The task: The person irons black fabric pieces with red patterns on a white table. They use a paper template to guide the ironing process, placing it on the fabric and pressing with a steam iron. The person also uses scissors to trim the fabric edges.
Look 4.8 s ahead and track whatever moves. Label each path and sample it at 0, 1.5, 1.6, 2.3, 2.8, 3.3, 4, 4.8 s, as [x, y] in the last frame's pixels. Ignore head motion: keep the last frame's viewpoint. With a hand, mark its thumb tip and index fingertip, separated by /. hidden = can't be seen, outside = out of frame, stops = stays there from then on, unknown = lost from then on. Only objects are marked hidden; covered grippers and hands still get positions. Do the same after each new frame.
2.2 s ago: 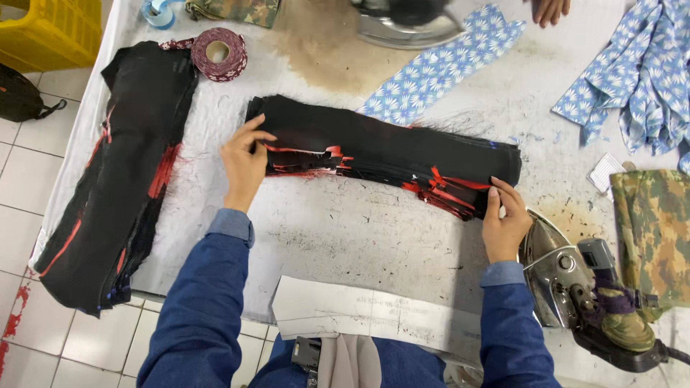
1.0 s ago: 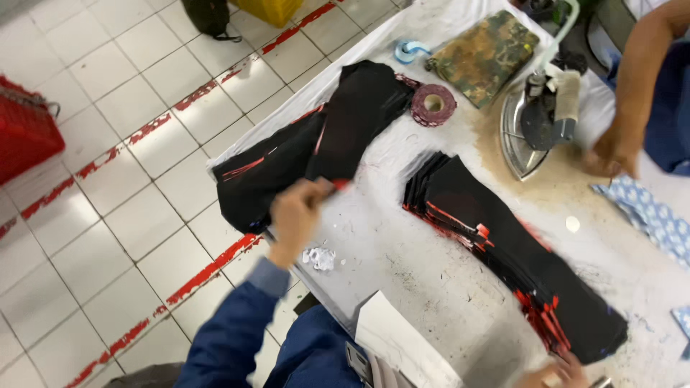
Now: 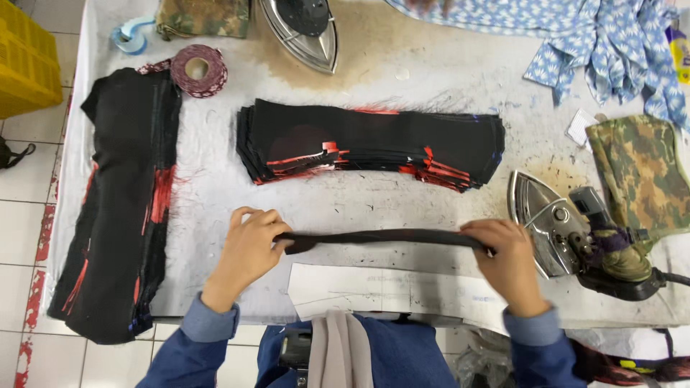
black fabric piece with red pattern: [383, 236] [391, 279] [368, 287] [335, 309] [338, 312] [332, 312] [335, 308] [272, 309]
small white sticker: hidden [377, 266] [376, 282] [369, 290] [368, 301] [365, 300] [359, 290] hidden
left hand: [292, 248]/[291, 240] [375, 268]/[381, 268] [375, 283]/[380, 288] [361, 302]/[365, 310] [360, 310]/[366, 316] [355, 309]/[364, 313] [357, 302]/[361, 298] [344, 312]/[345, 316]
right hand: [473, 248]/[458, 232] [442, 242]/[438, 210] [388, 279]/[388, 245] [375, 279]/[375, 280] [378, 288]/[376, 294] [375, 288]/[374, 295] [366, 304]/[363, 288] [358, 312]/[352, 303]

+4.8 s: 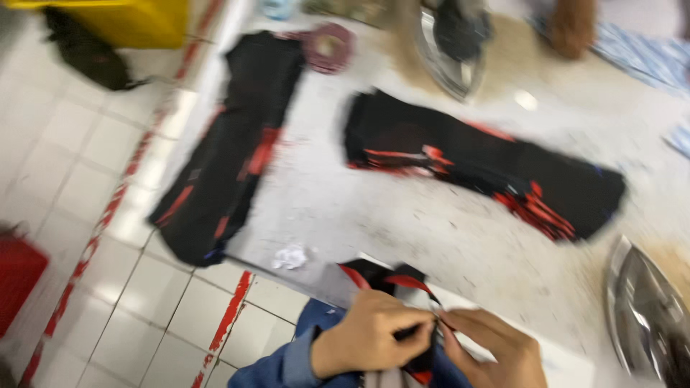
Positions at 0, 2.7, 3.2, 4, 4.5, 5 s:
black fabric piece with red pattern: [394, 291] [415, 273] [386, 288] [404, 286] [405, 276] [419, 281]
left hand: [430, 320]/[429, 325] [372, 285]/[393, 297] [422, 324]/[430, 306] [416, 299]/[419, 295] [432, 316]/[439, 308] [434, 318]/[443, 307]

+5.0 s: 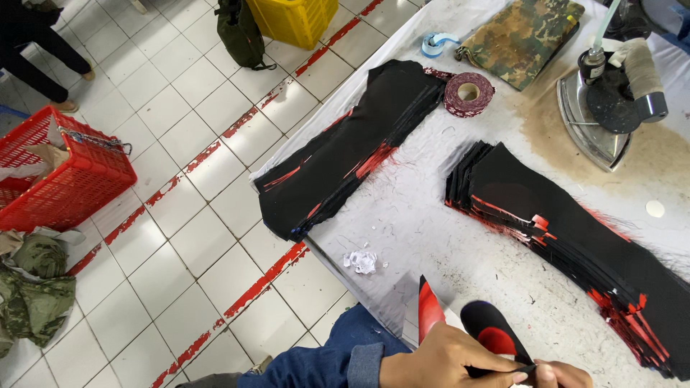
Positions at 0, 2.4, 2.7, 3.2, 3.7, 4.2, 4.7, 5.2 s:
black fabric piece with red pattern: [485, 336] [471, 343] [464, 346] [454, 355] [451, 349] [461, 355] [507, 346] [518, 323]
left hand: [517, 377]/[527, 370] [493, 329]/[466, 347] [479, 350]/[477, 325] [445, 338]/[453, 338] [365, 264]/[346, 260] [450, 345]/[457, 327] [447, 256]/[455, 252] [410, 226]/[421, 222]

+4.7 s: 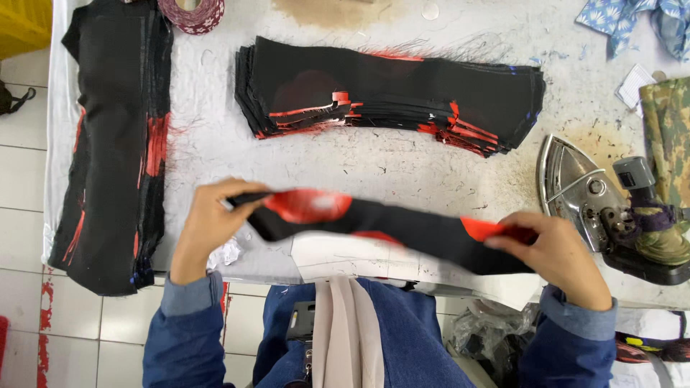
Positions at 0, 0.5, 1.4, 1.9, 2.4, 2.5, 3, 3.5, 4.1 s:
black fabric piece with red pattern: [383, 223] [390, 191] [389, 184] stops
white paper template: [404, 259] [404, 259] [404, 259] [404, 259] [420, 257] [423, 254] [392, 185] stops
left hand: [265, 200]/[269, 191] [233, 188]/[239, 177] [268, 158]/[260, 162] [297, 175]/[290, 172] [312, 248]/[291, 248] [309, 243]/[290, 250] [280, 169]/[270, 176] stops
right hand: [490, 244]/[496, 240] [517, 249]/[502, 231] [510, 189]/[510, 210] [465, 223]/[459, 208] [507, 282]/[545, 278] [519, 275]/[541, 283] [493, 193]/[509, 207] [492, 195]/[508, 215] [487, 197]/[502, 214]

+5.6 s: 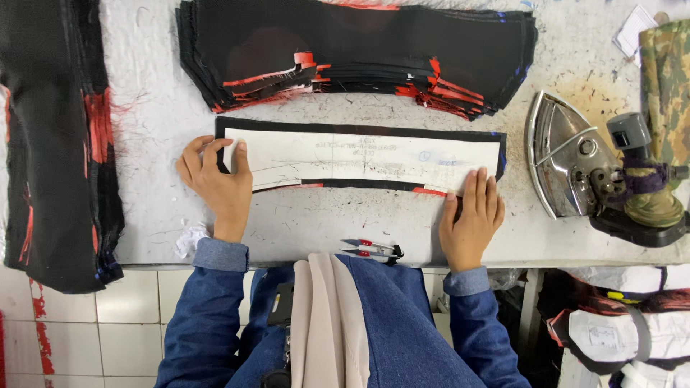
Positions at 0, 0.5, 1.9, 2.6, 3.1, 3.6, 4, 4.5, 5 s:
small thread snips: [372, 249] [372, 249] [372, 249] [368, 250] [431, 218] [426, 205] [426, 200] stops
left hand: [240, 145]/[231, 146] [242, 145]/[231, 145] [259, 166]/[207, 153] [299, 165]/[299, 148] [411, 190]/[428, 176] [405, 190]/[427, 189] [404, 190]/[423, 189] [403, 190]/[421, 190] [402, 185]/[411, 185]
right hand: [453, 193]/[471, 173] [451, 194]/[472, 171] [440, 196]/[441, 181] [368, 256]/[369, 238] [428, 218]/[416, 217] [430, 197]/[410, 212] [430, 192]/[411, 209] [431, 190]/[413, 210] [434, 195]/[411, 213]

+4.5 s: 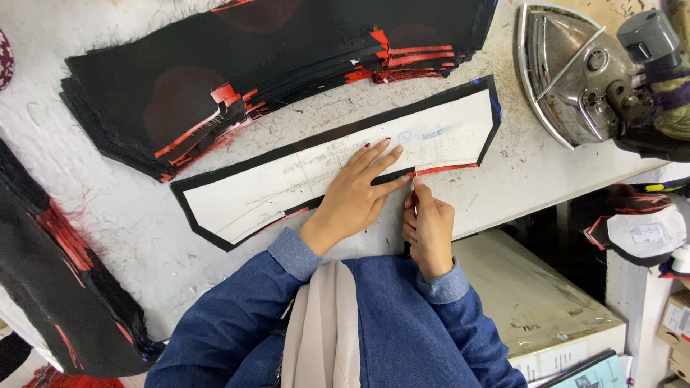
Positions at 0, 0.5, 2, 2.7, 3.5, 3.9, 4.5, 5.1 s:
black fabric piece with red pattern: [342, 163] [342, 163] [342, 163] [342, 163] [338, 168] [333, 169] [323, 169] [320, 174]
steel steam iron: [607, 84] [607, 84] [607, 84] [607, 84] [607, 84] [607, 84] [613, 88] [474, 189]
small thread snips: [415, 195] [416, 199] [284, 226] [285, 245] [346, 270] stops
left hand: [388, 187]/[407, 181] [384, 191]/[394, 184] [272, 215]/[275, 183] [273, 216]/[276, 185] [381, 198]/[378, 177] [382, 179]/[368, 169] [383, 174]/[364, 170] [357, 176]/[351, 166]
right hand: [418, 178]/[405, 205] [422, 183]/[404, 210] [291, 222]/[292, 250] [288, 233]/[296, 255] [413, 182]/[411, 177] [421, 163]/[422, 154] [611, 56]/[621, 60] [426, 219]/[444, 192]

